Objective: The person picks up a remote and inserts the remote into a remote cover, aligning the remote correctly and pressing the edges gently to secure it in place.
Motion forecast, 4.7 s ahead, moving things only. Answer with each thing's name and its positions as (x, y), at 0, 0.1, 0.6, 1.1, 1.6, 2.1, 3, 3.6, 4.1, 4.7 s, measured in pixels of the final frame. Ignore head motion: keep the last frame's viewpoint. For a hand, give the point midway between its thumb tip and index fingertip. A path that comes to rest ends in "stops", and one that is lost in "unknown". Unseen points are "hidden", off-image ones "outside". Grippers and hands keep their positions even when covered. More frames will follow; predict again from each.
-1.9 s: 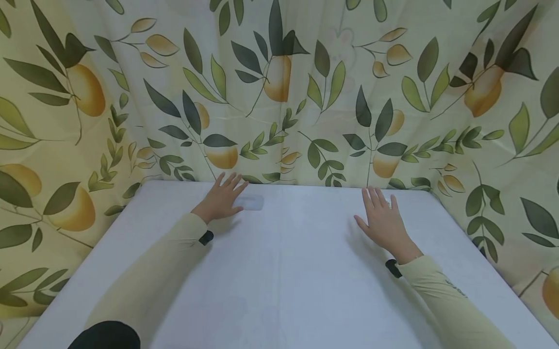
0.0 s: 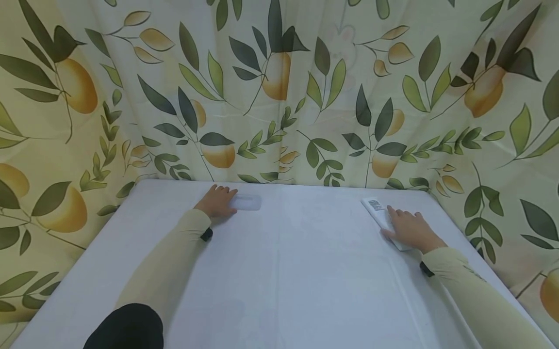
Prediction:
white remote control: (386, 224) (386, 224) (386, 221) (387, 210) (381, 204) (374, 205) (348, 205) (329, 216) (315, 222) (312, 231)
translucent remote cover: (232, 202) (233, 201) (232, 202) (231, 203) (233, 203) (242, 206) (262, 215) (264, 222) (269, 225) (270, 229)
left hand: (246, 201) (246, 201) (244, 202) (244, 201) (247, 200) (255, 204) (273, 214) (278, 221) (284, 225) (284, 230)
right hand: (393, 220) (394, 220) (395, 218) (399, 211) (392, 204) (385, 205) (362, 206) (342, 215) (328, 223) (324, 229)

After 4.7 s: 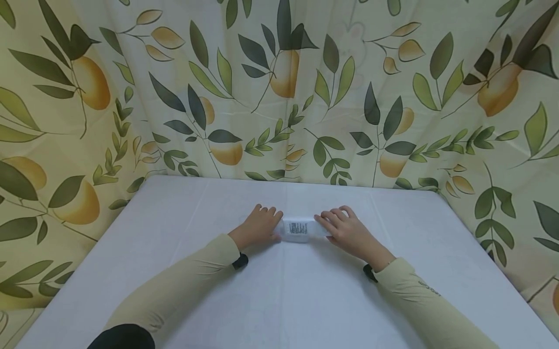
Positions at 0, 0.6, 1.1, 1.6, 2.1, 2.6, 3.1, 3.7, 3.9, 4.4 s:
left hand: (290, 227) (292, 223) (294, 221) (294, 220) (293, 218) (296, 220) (300, 219) (300, 218) (301, 220) (289, 229)
right hand: (330, 227) (330, 233) (331, 234) (331, 235) (330, 237) (328, 238) (328, 239) (327, 239) (324, 240) (322, 237)

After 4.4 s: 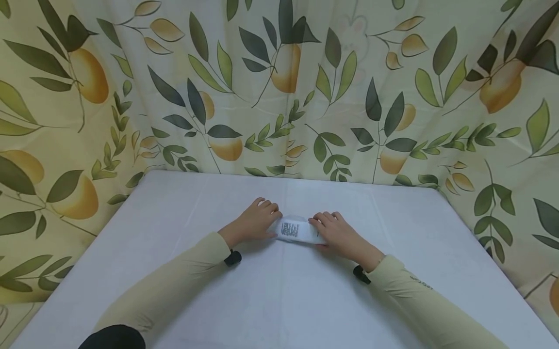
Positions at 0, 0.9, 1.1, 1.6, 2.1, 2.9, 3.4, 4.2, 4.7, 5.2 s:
white remote control: (312, 233) (312, 229) (311, 230) (309, 228) (311, 227) (308, 218) (305, 212) (303, 207) (302, 202) (301, 200)
translucent remote cover: (273, 226) (274, 225) (274, 225) (274, 222) (275, 219) (275, 208) (272, 200) (268, 190) (267, 180) (269, 177)
left hand: (289, 225) (296, 227) (296, 227) (297, 222) (292, 220) (289, 210) (283, 202) (277, 199) (287, 205) (291, 204)
right hand: (322, 234) (324, 230) (323, 231) (320, 230) (324, 228) (326, 221) (326, 216) (328, 218) (326, 214) (323, 214)

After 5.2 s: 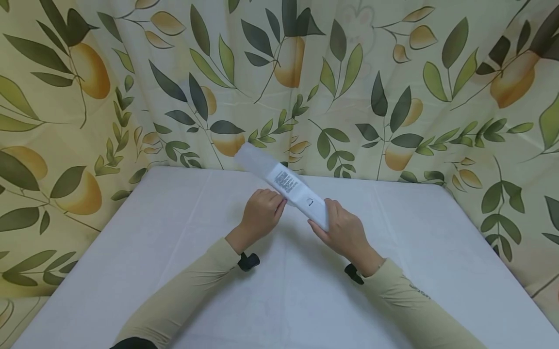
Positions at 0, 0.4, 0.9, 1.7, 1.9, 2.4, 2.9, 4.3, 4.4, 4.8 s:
white remote control: (305, 198) (304, 198) (305, 213) (306, 209) (306, 192) (304, 187) (303, 183) (302, 206) (303, 207) (301, 213)
translucent remote cover: (272, 174) (272, 175) (272, 198) (277, 196) (277, 172) (278, 165) (280, 161) (274, 191) (274, 192) (270, 199)
left hand: (294, 201) (295, 203) (291, 188) (296, 190) (289, 191) (293, 193) (293, 189) (302, 186) (301, 188) (302, 196)
right hand: (327, 212) (328, 212) (328, 216) (327, 213) (332, 205) (328, 203) (326, 200) (327, 213) (326, 214) (323, 217)

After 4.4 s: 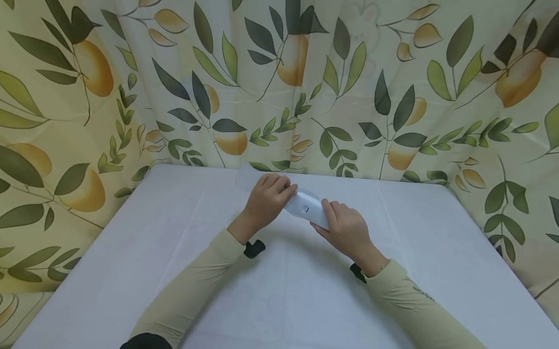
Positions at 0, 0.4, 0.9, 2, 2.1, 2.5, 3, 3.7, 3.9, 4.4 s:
white remote control: (305, 206) (303, 212) (305, 208) (303, 210) (303, 209) (306, 183) (301, 185) (298, 188) (298, 188) (301, 196)
translucent remote cover: (276, 191) (273, 198) (276, 203) (279, 205) (279, 202) (292, 168) (292, 164) (292, 169) (290, 169) (291, 182)
left hand: (304, 187) (305, 195) (298, 205) (293, 195) (293, 194) (295, 194) (294, 186) (294, 188) (292, 187) (297, 201)
right hand: (328, 213) (325, 216) (337, 210) (331, 218) (331, 217) (334, 205) (318, 212) (317, 212) (317, 210) (325, 215)

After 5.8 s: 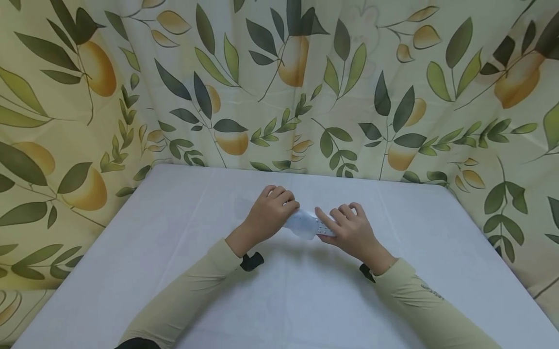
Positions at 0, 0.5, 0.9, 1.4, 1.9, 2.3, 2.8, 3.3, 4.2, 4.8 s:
white remote control: (297, 219) (294, 218) (303, 202) (303, 191) (299, 189) (299, 190) (301, 192) (290, 210) (290, 212) (294, 217)
translucent remote cover: (277, 215) (279, 213) (289, 195) (294, 183) (292, 181) (292, 183) (292, 185) (280, 205) (281, 208) (284, 213)
left hand: (305, 207) (313, 203) (306, 196) (303, 202) (301, 203) (305, 208) (296, 203) (314, 198) (308, 194) (318, 204)
right hand: (326, 221) (322, 224) (328, 214) (328, 208) (325, 210) (326, 208) (329, 208) (321, 219) (324, 222) (330, 227)

